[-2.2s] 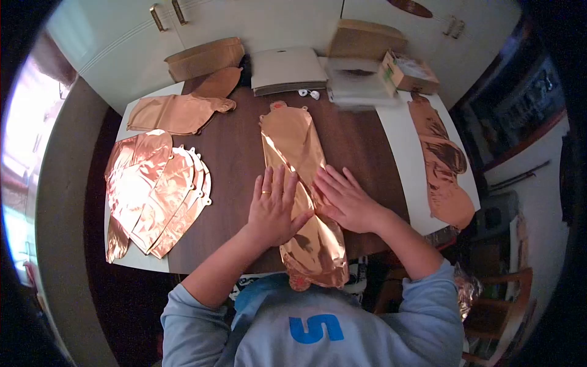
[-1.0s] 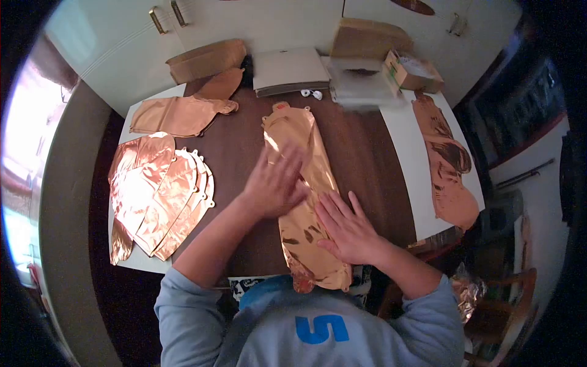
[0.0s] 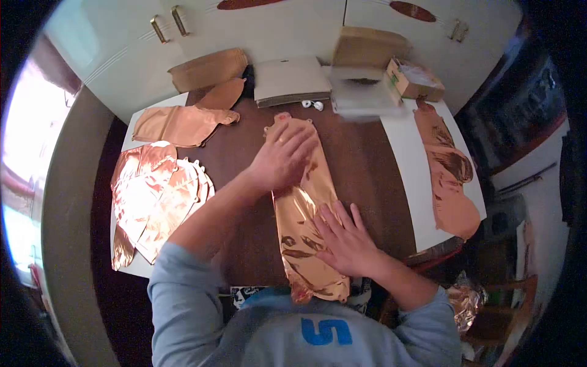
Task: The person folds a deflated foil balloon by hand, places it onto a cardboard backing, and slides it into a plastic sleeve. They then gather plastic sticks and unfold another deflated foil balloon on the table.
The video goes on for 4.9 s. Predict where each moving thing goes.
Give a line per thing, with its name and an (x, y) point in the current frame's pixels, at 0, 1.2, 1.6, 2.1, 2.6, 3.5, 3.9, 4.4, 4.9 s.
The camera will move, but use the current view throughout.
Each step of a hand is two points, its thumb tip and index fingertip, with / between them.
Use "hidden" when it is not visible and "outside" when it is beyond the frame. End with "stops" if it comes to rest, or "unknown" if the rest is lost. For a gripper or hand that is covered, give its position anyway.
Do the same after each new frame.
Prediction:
cardboard backing card printed FALL: (290, 78) (290, 78) (290, 78) (290, 78) (290, 78) (289, 78) (316, 73) (295, 208) (300, 191)
left hand: (307, 166)/(312, 141) (280, 198)/(271, 149) (296, 198)/(279, 157) (297, 232)/(287, 189) (300, 234)/(297, 194) (291, 216)/(285, 180) (291, 257)/(285, 222) (265, 239)/(276, 229) (248, 219)/(267, 219)

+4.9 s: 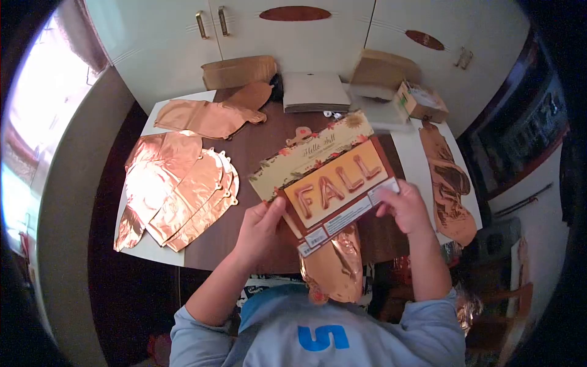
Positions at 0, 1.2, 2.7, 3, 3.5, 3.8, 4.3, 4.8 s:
rose gold foil balloon: (330, 261) (330, 261) (338, 279) (321, 220) (315, 212) (313, 211) (319, 197) (316, 219)
cardboard backing card printed FALL: (326, 182) (319, 192) (324, 223) (352, 218) stops
left hand: (281, 199)/(297, 202) (277, 195)/(277, 203) (298, 267)/(300, 260) (299, 261)/(285, 236) (321, 273)/(332, 244) (318, 275)/(329, 247) (311, 248)/(328, 214) (338, 212)/(347, 181)
right hand: (379, 188)/(375, 185) (359, 183)/(352, 172) (360, 260)/(360, 248) (356, 251)/(363, 223) (361, 239)/(359, 224) (317, 277)/(318, 237) (312, 281)/(309, 241) (313, 281)/(305, 243)

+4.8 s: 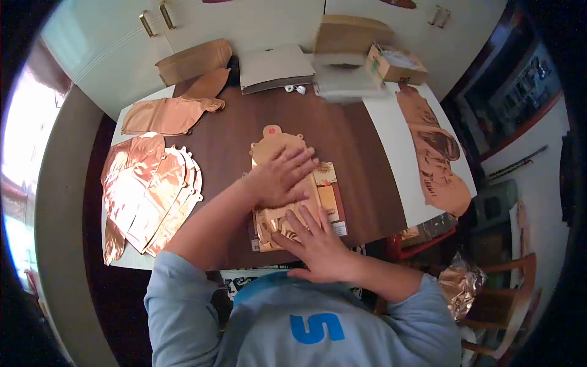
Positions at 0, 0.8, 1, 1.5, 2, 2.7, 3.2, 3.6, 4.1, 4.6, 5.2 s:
rose gold foil balloon: (288, 204) (285, 191) (286, 191) (288, 191) (286, 170) (290, 150) (284, 194) (289, 196) (296, 203) (297, 200) (311, 218)
cardboard backing card printed FALL: (327, 198) (324, 198) (324, 198) (313, 103) (294, 227) (296, 208) (298, 216) (300, 220) (302, 228) (303, 232) (317, 242)
left hand: (308, 195)/(314, 159) (304, 268)/(306, 231) (303, 268)/(306, 231) (303, 271)/(308, 238) (304, 263)/(302, 232) (302, 230)/(300, 199) (302, 229)/(294, 205) (269, 214)/(263, 193) (303, 221)/(294, 181) (287, 223)/(285, 189) (270, 236)/(273, 208)
right hand: (289, 272)/(274, 234) (328, 181)/(334, 164) (324, 179)/(332, 162) (372, 87)/(373, 85) (323, 190)/(328, 181) (306, 149)/(313, 142) (314, 192)/(306, 182) (320, 204)/(311, 189) (298, 196)/(299, 168) (306, 214)/(309, 175) (329, 262)/(320, 243)

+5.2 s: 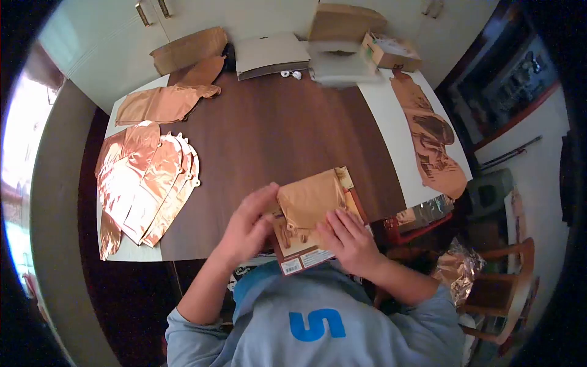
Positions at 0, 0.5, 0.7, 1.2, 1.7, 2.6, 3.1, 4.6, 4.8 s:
rose gold foil balloon: (312, 198) (326, 191) (312, 196) (303, 197) (291, 211) (302, 201) (308, 199) (296, 202) (285, 205)
cardboard backing card printed FALL: (318, 223) (333, 199) (317, 207) (309, 213) (306, 217) (306, 216) (302, 215) (284, 197) (283, 198)
left hand: (272, 216)/(273, 189) (279, 197)/(272, 178) (295, 208)/(275, 176) (305, 229)/(287, 188) (299, 241)/(280, 195) (296, 230)/(281, 189) (315, 216)/(291, 180) (293, 215)/(275, 181) (242, 189)/(238, 169)
right hand: (331, 243)/(321, 223) (344, 215)/(339, 202) (327, 221)/(319, 211) (321, 207)/(317, 192) (291, 214)/(292, 172) (350, 185)/(351, 177) (360, 226)/(349, 233) (338, 194)/(349, 192) (345, 199)/(351, 199)

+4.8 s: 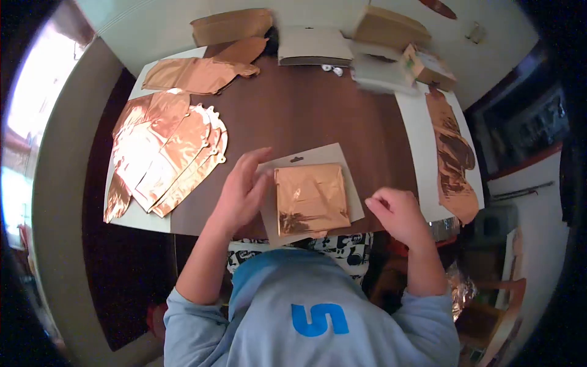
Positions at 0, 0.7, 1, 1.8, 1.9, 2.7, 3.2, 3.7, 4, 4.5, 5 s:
left hand: (271, 174)/(270, 153) (313, 182)/(312, 163) (311, 179)/(311, 161) (305, 176)/(307, 159) (307, 177)/(309, 162) (312, 174)/(311, 159) (301, 161)/(296, 149) (304, 154)/(302, 142) (306, 155)/(302, 140) (321, 186)/(318, 153) (331, 205)/(320, 161)
right hand: (369, 203)/(374, 204) (353, 213)/(349, 220) (350, 212)/(348, 220) (335, 186)/(333, 192) (335, 185)/(334, 190) (330, 183)/(335, 190) (329, 177)/(332, 184) (330, 166)/(329, 169) (331, 169)/(330, 168) (335, 168)/(333, 160) (332, 179)/(327, 164)

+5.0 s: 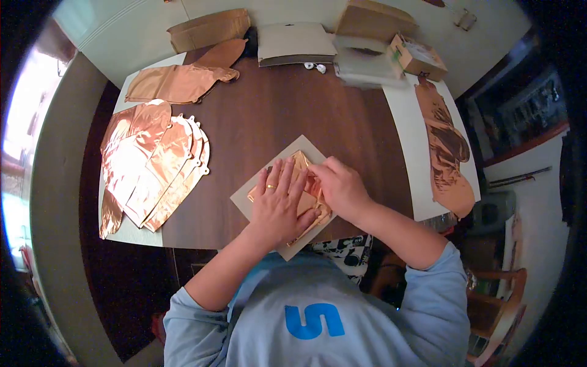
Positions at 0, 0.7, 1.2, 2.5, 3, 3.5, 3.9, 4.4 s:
rose gold foil balloon: (298, 196) (296, 194) (296, 194) (282, 202) stops
left hand: (318, 210)/(304, 166) (317, 210)/(303, 169) (318, 209)/(305, 168) (247, 202)/(258, 184) (242, 207)/(253, 191) (303, 216)/(300, 172) (288, 233)/(273, 185) (272, 246)/(256, 201)
right hand: (318, 183)/(312, 168) (322, 173)/(318, 163) (319, 176)/(316, 163) (290, 190)/(297, 147) unknown

